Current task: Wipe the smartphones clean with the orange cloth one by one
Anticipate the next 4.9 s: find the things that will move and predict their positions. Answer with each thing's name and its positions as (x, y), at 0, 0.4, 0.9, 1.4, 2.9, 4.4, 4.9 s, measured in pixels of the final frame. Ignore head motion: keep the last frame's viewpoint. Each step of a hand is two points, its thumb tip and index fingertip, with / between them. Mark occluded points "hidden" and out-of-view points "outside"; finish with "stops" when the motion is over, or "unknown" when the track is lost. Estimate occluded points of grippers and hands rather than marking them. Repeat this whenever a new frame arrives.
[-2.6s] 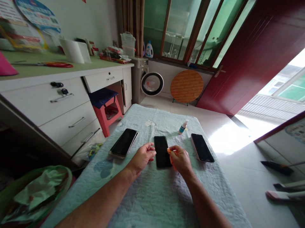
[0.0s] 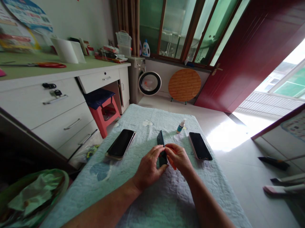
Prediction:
orange cloth: (171, 160) (171, 152) (172, 152) (173, 153) (163, 151) (160, 158) (158, 158)
left hand: (165, 163)/(167, 149) (165, 165)/(166, 152) (161, 169)/(161, 147) (160, 167)/(160, 148) stops
right hand: (165, 148)/(164, 149) (168, 149)/(168, 147) (169, 154)/(168, 154) (172, 152)/(169, 149) (163, 151)/(161, 154) (160, 158)/(157, 161) (159, 160)/(155, 163)

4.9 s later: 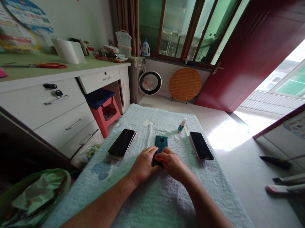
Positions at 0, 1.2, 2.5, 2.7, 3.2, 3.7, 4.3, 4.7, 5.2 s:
orange cloth: (159, 158) (161, 159) (156, 162) (155, 163) (163, 164) (167, 146) (164, 157) (165, 150) (163, 152)
right hand: (159, 159)/(156, 162) (161, 159)/(157, 160) (157, 162)/(152, 165) (160, 163)/(153, 167) (166, 163)/(160, 166) (167, 146)/(164, 146) (163, 157)/(161, 160) (165, 149)/(162, 151) (163, 151)/(160, 154)

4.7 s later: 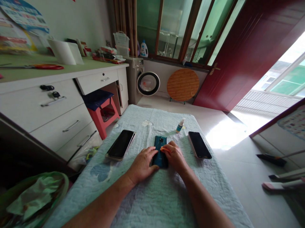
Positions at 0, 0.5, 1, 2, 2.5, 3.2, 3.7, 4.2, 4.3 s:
orange cloth: (164, 149) (162, 152) (166, 137) (161, 140) (166, 137) (157, 135) (165, 135) (156, 135) (156, 135)
right hand: (164, 149)/(161, 151) (162, 151)/(159, 154) (165, 136)/(163, 138) (161, 139)/(159, 142) (166, 137)/(163, 138) (158, 135)/(157, 138) (166, 135)/(164, 138) (158, 134)/(156, 136) (157, 134)/(156, 136)

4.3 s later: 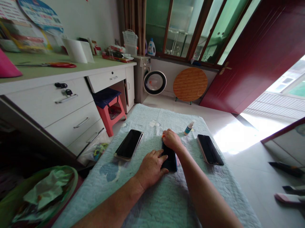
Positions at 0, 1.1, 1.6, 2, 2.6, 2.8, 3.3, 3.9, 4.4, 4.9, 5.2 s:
teal smartphone: (169, 155) (169, 155) (168, 158) (169, 146) (170, 154) (170, 155) (170, 154) (170, 155) (170, 154) (169, 157) (170, 154)
orange cloth: (163, 137) (162, 136) (165, 139) (167, 140) (171, 144) (169, 148) (169, 144) (170, 147) (171, 143) (166, 145) (169, 145)
left hand: (170, 171)/(168, 156) (169, 171)/(167, 157) (169, 169)/(162, 144) (165, 167)/(162, 142) (169, 170)/(167, 153) stops
right hand: (165, 136)/(163, 137) (163, 137)/(161, 140) (162, 148)/(161, 151) (161, 160)/(158, 161) (174, 144)/(170, 144) (171, 149)/(168, 149) (169, 143)/(168, 143) (170, 146)/(167, 147) (171, 143)/(168, 144) (166, 145)/(164, 147) (169, 144)/(166, 145)

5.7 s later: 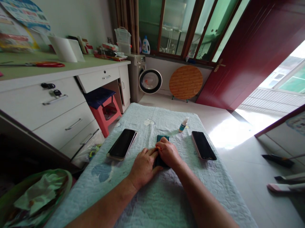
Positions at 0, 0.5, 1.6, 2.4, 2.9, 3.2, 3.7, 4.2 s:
orange cloth: (158, 148) (166, 139) (168, 138) (165, 139) (168, 140) stops
right hand: (159, 147)/(157, 150) (166, 139)/(164, 140) (167, 137)/(165, 138) (165, 138)/(163, 139) (168, 140)/(166, 140) stops

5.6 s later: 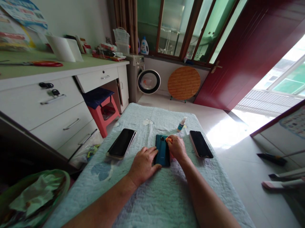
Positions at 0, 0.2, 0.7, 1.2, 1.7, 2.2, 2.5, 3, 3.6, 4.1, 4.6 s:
orange cloth: (169, 140) (169, 144) (170, 161) (170, 156) (168, 136) (159, 133) (156, 132) (164, 133) (162, 142) (158, 133) (156, 143)
right hand: (168, 140)/(167, 140) (168, 143)/(167, 145) (170, 160)/(168, 162) (169, 155)/(168, 158) (168, 136)/(166, 137) (160, 133)/(157, 134) (158, 133)/(155, 134) (165, 133)/(163, 134) (162, 142)/(159, 144) (158, 133)/(155, 134) (156, 142)/(154, 145)

